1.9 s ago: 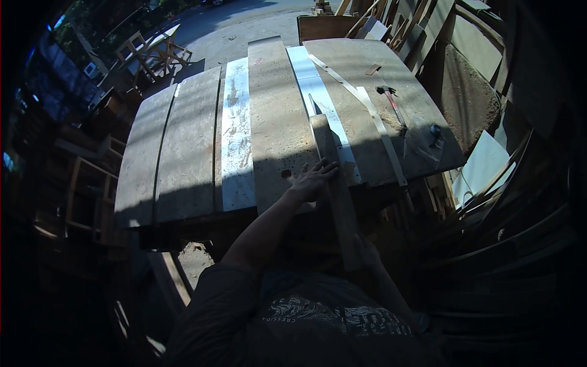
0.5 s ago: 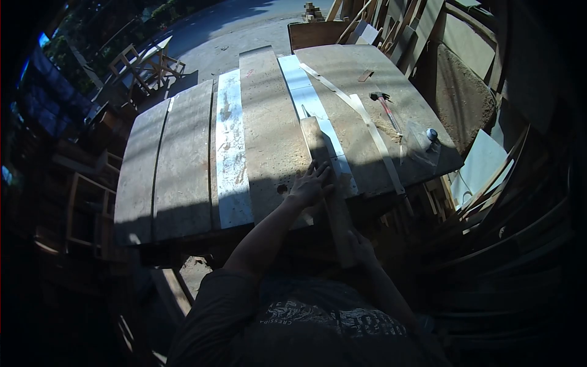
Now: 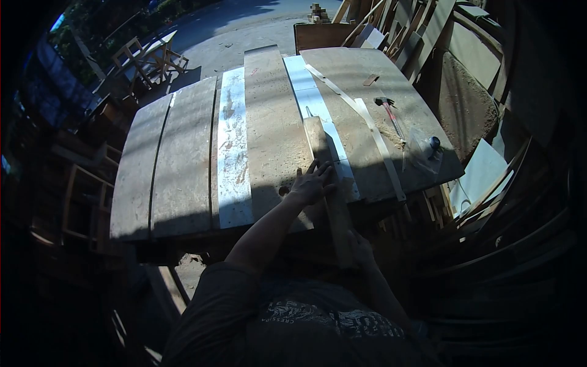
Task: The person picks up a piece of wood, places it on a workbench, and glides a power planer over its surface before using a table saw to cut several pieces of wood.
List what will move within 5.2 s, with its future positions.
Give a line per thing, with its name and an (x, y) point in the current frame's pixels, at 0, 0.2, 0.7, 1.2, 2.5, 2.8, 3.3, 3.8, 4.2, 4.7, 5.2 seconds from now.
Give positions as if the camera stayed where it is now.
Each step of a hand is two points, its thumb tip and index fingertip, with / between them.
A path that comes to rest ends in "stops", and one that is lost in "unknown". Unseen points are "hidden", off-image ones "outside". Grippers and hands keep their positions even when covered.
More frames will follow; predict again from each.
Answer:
long thick wooden board: (332, 189) (332, 188) (330, 185) (330, 177) (326, 163) (327, 159) (324, 155) (323, 150) (321, 147) (320, 142) (318, 140)
right hand: (348, 233)/(350, 227) (341, 240)/(352, 226) (332, 242)/(349, 224) (334, 235)/(347, 219) (331, 217)/(344, 202) (331, 214)/(343, 199) (329, 205)/(341, 190) (327, 199)/(338, 184) (326, 195)/(338, 181) (323, 194)/(336, 177) (320, 192)/(335, 177)

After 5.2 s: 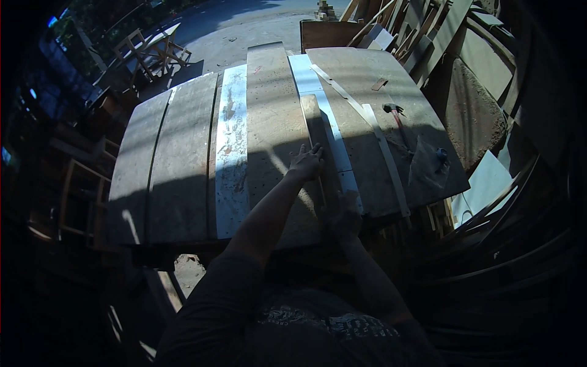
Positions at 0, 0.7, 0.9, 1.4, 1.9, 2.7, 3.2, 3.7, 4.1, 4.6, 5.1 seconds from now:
long thick wooden board: (324, 152) (321, 149) (320, 148) (320, 144) (320, 140) (318, 135) (318, 132) (318, 130) (317, 126) (315, 121) (313, 115)
right hand: (323, 208)/(339, 192) (325, 201)/(339, 190) (322, 201)/(338, 188) (324, 199)/(336, 183) (321, 193)/(335, 178) (320, 185)/(334, 172) (321, 184)/(333, 169) (320, 180)/(333, 166) (320, 177)/(331, 164) (318, 171)/(330, 159) (316, 164)/(328, 150)

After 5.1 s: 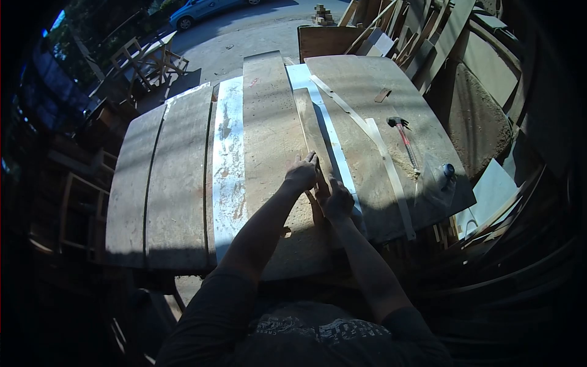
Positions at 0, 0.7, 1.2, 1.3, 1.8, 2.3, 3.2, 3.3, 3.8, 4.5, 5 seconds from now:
long thick wooden board: (314, 137) (311, 129) (309, 130) (311, 131) (312, 132) (311, 127) (308, 120) (307, 119) (306, 114) (304, 108) (302, 104)
left hand: (316, 171)/(314, 154) (315, 185)/(316, 168) (319, 188)/(314, 164) (319, 199)/(313, 165) (325, 205)/(316, 173) (321, 196)/(314, 166) (309, 173)/(311, 154) (310, 174)/(311, 154) (312, 175)/(309, 147) (309, 164)/(307, 139) (307, 160)/(305, 135)
right hand: (318, 191)/(331, 176) (316, 178)/(325, 170) (334, 200)/(333, 179) (341, 201)/(337, 181) (341, 198)/(336, 181) (344, 187)/(334, 173) (336, 175)/(331, 167) (337, 174)/(331, 166) (337, 167)/(329, 157) (336, 159)/(327, 148) (335, 152)/(326, 142)

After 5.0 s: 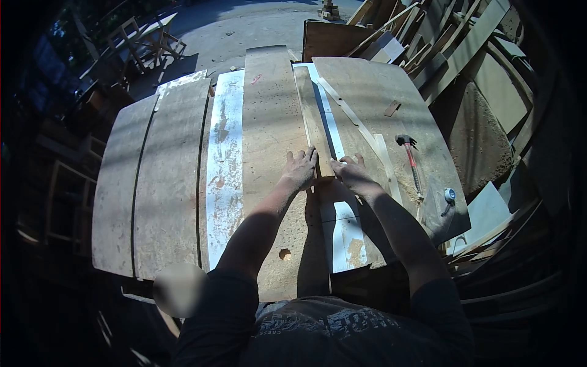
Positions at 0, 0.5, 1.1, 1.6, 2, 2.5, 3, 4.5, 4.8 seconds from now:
long thick wooden board: (313, 116) (311, 111) (306, 100) (299, 80) (292, 74) (302, 69) (425, 177) (341, 265) (338, 257)
left hand: (313, 179)/(313, 151) (314, 173)/(311, 144) (310, 160)/(309, 134) (306, 131)/(303, 109) (286, 128)/(277, 108) (270, 118)/(259, 95) (403, 181)/(431, 145) (353, 267)/(350, 241) (352, 259)/(350, 233)
right hand: (344, 174)/(335, 161) (340, 166)/(332, 153) (343, 155)/(327, 144) (332, 126)/(320, 118) (298, 113)/(315, 100) (326, 76)/(326, 82) (494, 259)/(468, 241) (336, 333)/(362, 308) (335, 324)/(362, 301)

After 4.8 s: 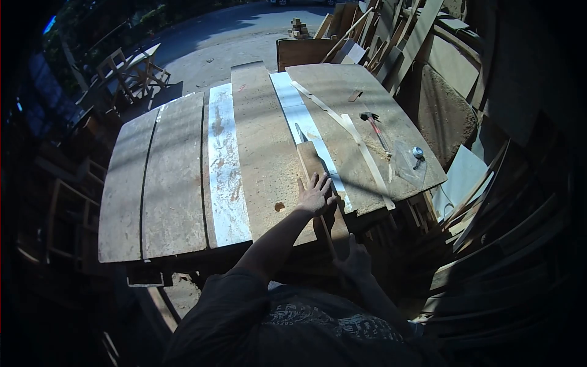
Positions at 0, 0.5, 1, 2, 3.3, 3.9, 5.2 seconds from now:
long thick wooden board: (323, 196) (321, 190) (320, 186) (321, 193) (319, 186) (317, 179) (311, 166)
left hand: (336, 198)/(329, 178) (333, 198)/(324, 177) (332, 210)/(319, 188) (330, 203)/(317, 180) (327, 195)/(314, 173) (324, 188)/(312, 166) (331, 227)/(320, 198)
right hand: (334, 262)/(354, 235) (331, 252)/(352, 225) (329, 246)/(350, 220) (345, 267)/(346, 230) (346, 255)/(341, 222) (344, 247)/(338, 214) (338, 229)/(331, 196)

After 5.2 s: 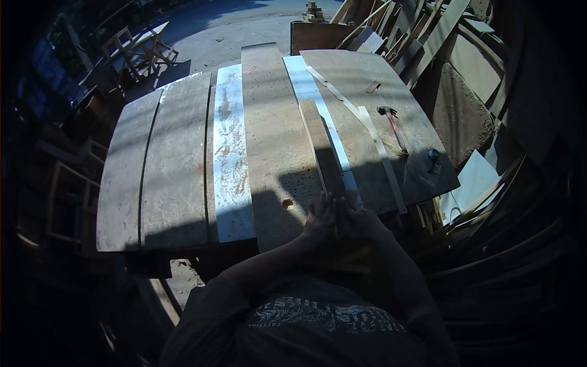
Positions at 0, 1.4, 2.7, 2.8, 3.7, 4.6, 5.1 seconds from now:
long thick wooden board: (326, 163) (320, 143) (319, 132) (321, 133) (321, 130) (316, 121) (315, 115)
left hand: (341, 230)/(333, 199) (334, 207)/(326, 174) (333, 193)/(322, 161) (331, 191)/(323, 162) (328, 196)/(322, 162) (326, 185)/(319, 152) (322, 179)/(316, 146)
right hand: (348, 233)/(345, 197) (340, 204)/(337, 173) (348, 193)/(343, 179) (348, 193)/(343, 179) (351, 188)/(343, 175) (345, 177)/(338, 164) (342, 171)/(336, 158)

